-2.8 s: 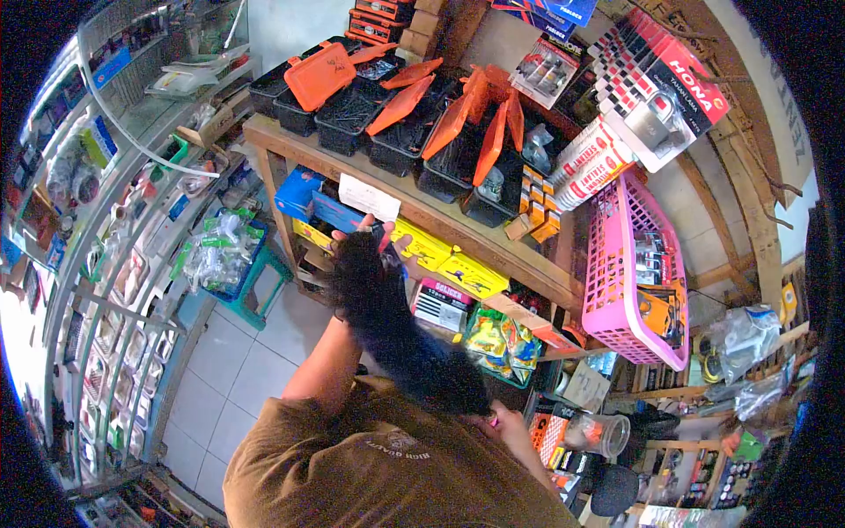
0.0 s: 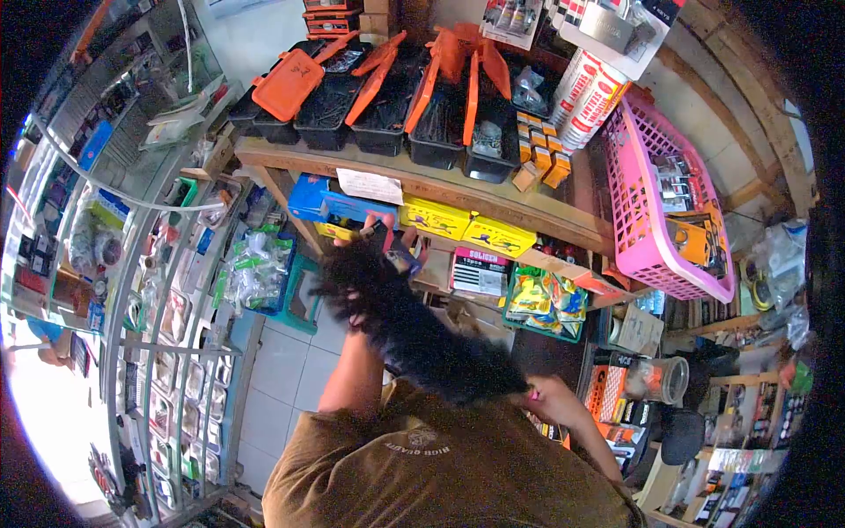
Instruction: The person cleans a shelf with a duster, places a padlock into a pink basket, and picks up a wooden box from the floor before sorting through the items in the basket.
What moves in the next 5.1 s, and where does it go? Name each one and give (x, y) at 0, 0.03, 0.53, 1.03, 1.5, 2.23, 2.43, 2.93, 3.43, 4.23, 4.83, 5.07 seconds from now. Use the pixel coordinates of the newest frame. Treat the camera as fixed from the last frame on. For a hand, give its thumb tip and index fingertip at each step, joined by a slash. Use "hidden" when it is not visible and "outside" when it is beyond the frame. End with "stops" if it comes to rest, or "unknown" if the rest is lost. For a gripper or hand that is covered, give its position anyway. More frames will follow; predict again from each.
black feather duster with pink handle: (420, 337) (426, 326) (476, 289) (512, 271) (578, 220) (488, 304) (506, 296) (514, 301) (508, 304) (499, 302) (556, 258) (544, 235)
brass padlock in blue card pack: (380, 238) (382, 239) (402, 266) (450, 287) (486, 321) (419, 279) (419, 262) (437, 255) (455, 236) (486, 203) (474, 210) (468, 211)
left hand: (339, 244)/(373, 214) (340, 241)/(375, 212) (386, 228)/(427, 208) (473, 258)/(480, 244) (507, 304)/(507, 292) (426, 256)/(450, 235) (429, 245)/(455, 223) (453, 232)/(478, 202) (508, 222)/(492, 175) (501, 213)/(512, 162) (519, 198)/(529, 161) (495, 208)/(508, 161)
right hand: (512, 400)/(525, 394) (515, 393)/(528, 390) (538, 395)/(543, 384) (551, 370)/(562, 373) (536, 345)/(543, 336) (544, 388)/(553, 386) (550, 388)/(557, 385) (564, 388)/(569, 386) (565, 396)/(566, 388) (567, 385)/(572, 377) (573, 382)/(579, 377) (569, 363)/(571, 359)

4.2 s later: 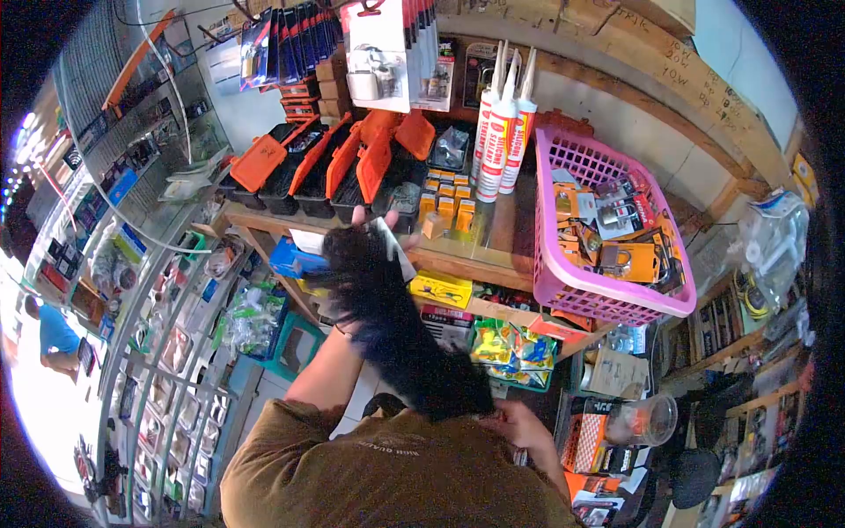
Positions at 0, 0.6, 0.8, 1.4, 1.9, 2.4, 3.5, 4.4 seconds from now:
black feather duster with pink handle: (399, 333) (453, 292) (447, 275) (445, 181) (412, 169) (324, 165) (449, 177) (431, 304)
brass padlock in blue card pack: (392, 251) (389, 256) (377, 256) (350, 308) (289, 225) (235, 37) (251, 62) (251, 62)
brass padlock in blue card pack: hidden hidden hidden hidden hidden (185, 49) (329, 328) (365, 291)
left hand: (343, 244)/(366, 208) (361, 233)/(385, 206) (335, 241)/(362, 208) (333, 288)/(352, 258) (316, 233)/(291, 181) (208, 39)/(196, 9) (307, 294)/(340, 293) (341, 267)/(380, 250)
right hand: (481, 419)/(491, 412) (487, 416)/(499, 412) (487, 399)/(495, 396) (440, 219)/(442, 222) (398, 200)/(415, 178) (224, 45)/(238, 69) (433, 250)/(458, 252) (472, 409)/(485, 407)

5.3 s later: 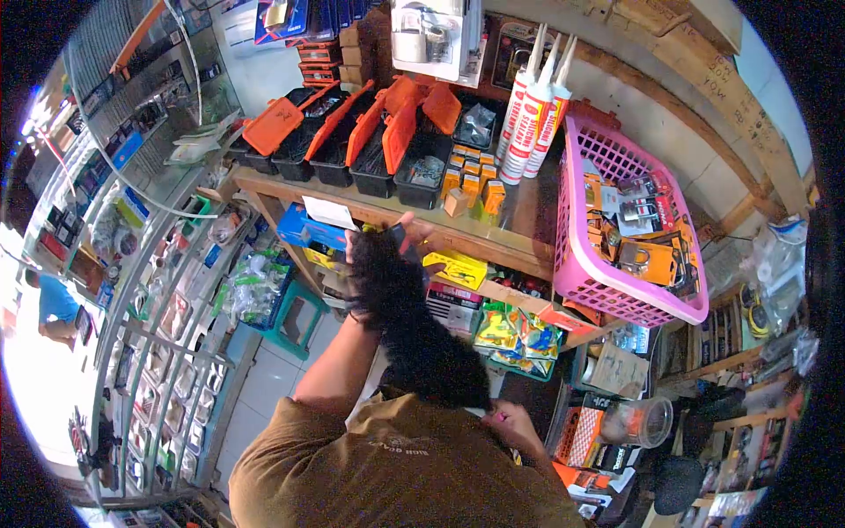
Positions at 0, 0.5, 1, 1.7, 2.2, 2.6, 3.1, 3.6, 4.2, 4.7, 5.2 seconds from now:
black feather duster with pink handle: (412, 330) (419, 319) (438, 315) (477, 300) (460, 305) (442, 313) (504, 289) (470, 307) (447, 317) (472, 296) (498, 291)
brass padlock in blue card pack: (393, 238) (399, 223) (407, 235) (419, 251) (408, 240) (453, 223) (428, 262) (414, 257) (413, 241) (412, 226) (417, 226)
left hand: (345, 233)/(401, 212) (354, 218)/(421, 205) (373, 212)/(445, 202) (387, 209)/(457, 202) (386, 206)/(456, 201) (396, 199)/(466, 194) (415, 241)/(436, 240) (387, 227)/(436, 216) (406, 220)/(448, 206) (387, 195)/(444, 181) (398, 192)/(445, 180)
right hand: (486, 417)/(494, 416) (481, 414)/(484, 399) (490, 418)/(499, 419) (501, 416)/(505, 418) (504, 412)/(504, 414) (500, 415)/(500, 415) (521, 413)/(528, 426) (498, 419)/(495, 416) (497, 415)/(499, 418) (492, 416)/(504, 419) (494, 414)/(497, 409)

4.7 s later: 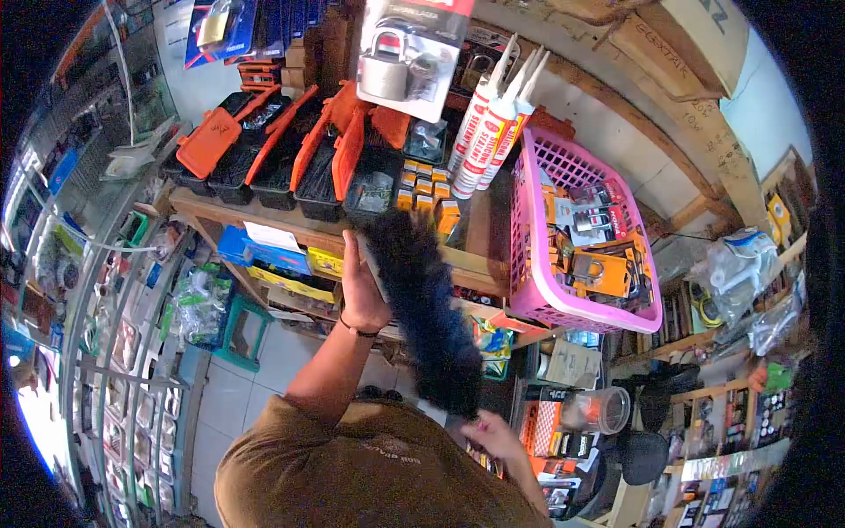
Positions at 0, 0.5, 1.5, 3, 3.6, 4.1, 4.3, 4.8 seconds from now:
black feather duster with pink handle: (426, 314) (450, 305) (424, 316) (404, 342) (404, 339) (396, 351) (411, 340) (448, 312)
brass padlock in blue card pack: (370, 267) (380, 266) (350, 268) (350, 267) (351, 269) (356, 268) (359, 254) (348, 273)
left hand: (340, 233)/(403, 215) (352, 228)/(402, 212) (320, 232)/(372, 220) (309, 249)/(346, 234) (300, 254)/(349, 235) (314, 248)/(358, 231) stops
right hand: (461, 432)/(472, 432) (461, 427)/(463, 422) (459, 418)/(463, 420) (453, 430)/(464, 431) (453, 429)/(463, 427) (455, 434)/(460, 433) (450, 437)/(453, 436) (476, 435)/(479, 430)

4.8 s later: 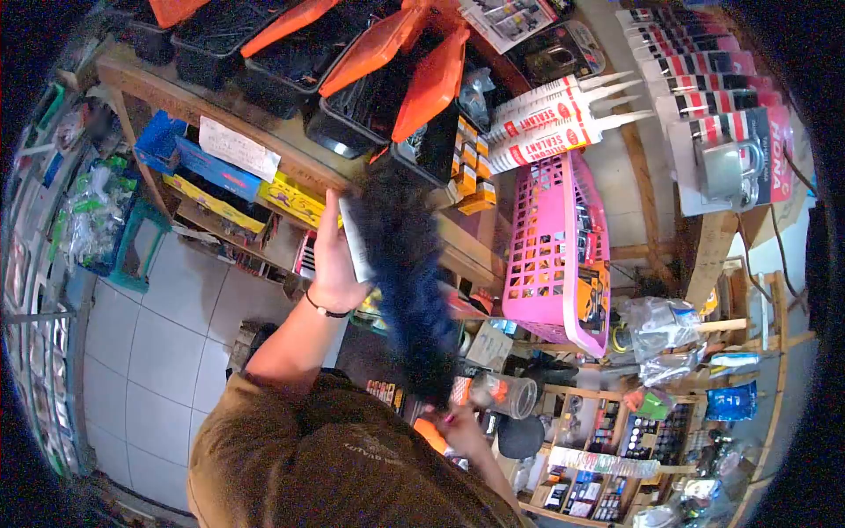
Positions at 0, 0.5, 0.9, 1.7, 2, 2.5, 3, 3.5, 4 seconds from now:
black feather duster with pink handle: (409, 284) (421, 288) (363, 323) (490, 166) (503, 175) (517, 167) stops
brass padlock in blue card pack: (355, 240) (359, 237) (362, 235) (337, 269) hidden hidden hidden hidden hidden
right hand: (434, 423)/(437, 419) (441, 425)/(443, 416) (436, 433)/(440, 428) (487, 252)/(491, 226) (508, 264)/(531, 235) unknown

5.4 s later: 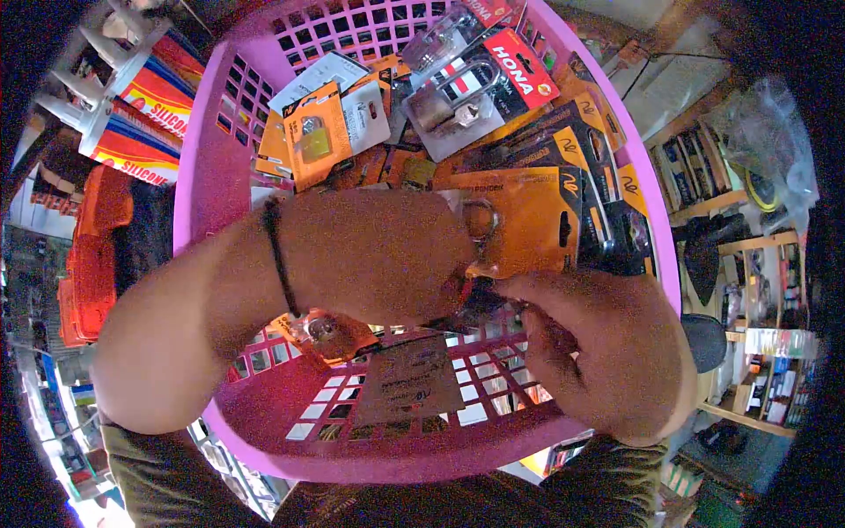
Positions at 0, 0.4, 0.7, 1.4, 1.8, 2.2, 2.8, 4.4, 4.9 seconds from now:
black feather duster with pink handle: (145, 244) (145, 244) (145, 244) (145, 244) (145, 244) (145, 244) (145, 244) (282, 392) (302, 370)
brass padlock in dark blue card pack: (478, 301) (479, 294) (480, 289) (470, 294) (470, 286) (289, 447) (226, 469) (189, 428) (185, 430)
left hand: (447, 296)/(436, 274) (475, 259)/(464, 238) (444, 348)/(445, 319) (412, 317)/(395, 306) (431, 253)/(464, 216) (234, 432)/(213, 421) (201, 453)/(215, 448) (162, 404)/(159, 393) (142, 412)/(162, 390)
right hand: (542, 337)/(518, 297) (568, 306)/(541, 263) (575, 298)/(553, 263) (571, 310)/(551, 269) (561, 310)/(537, 278) (560, 290)/(549, 257) (248, 410)/(257, 394) (373, 469)/(390, 465) (382, 455)/(396, 452)

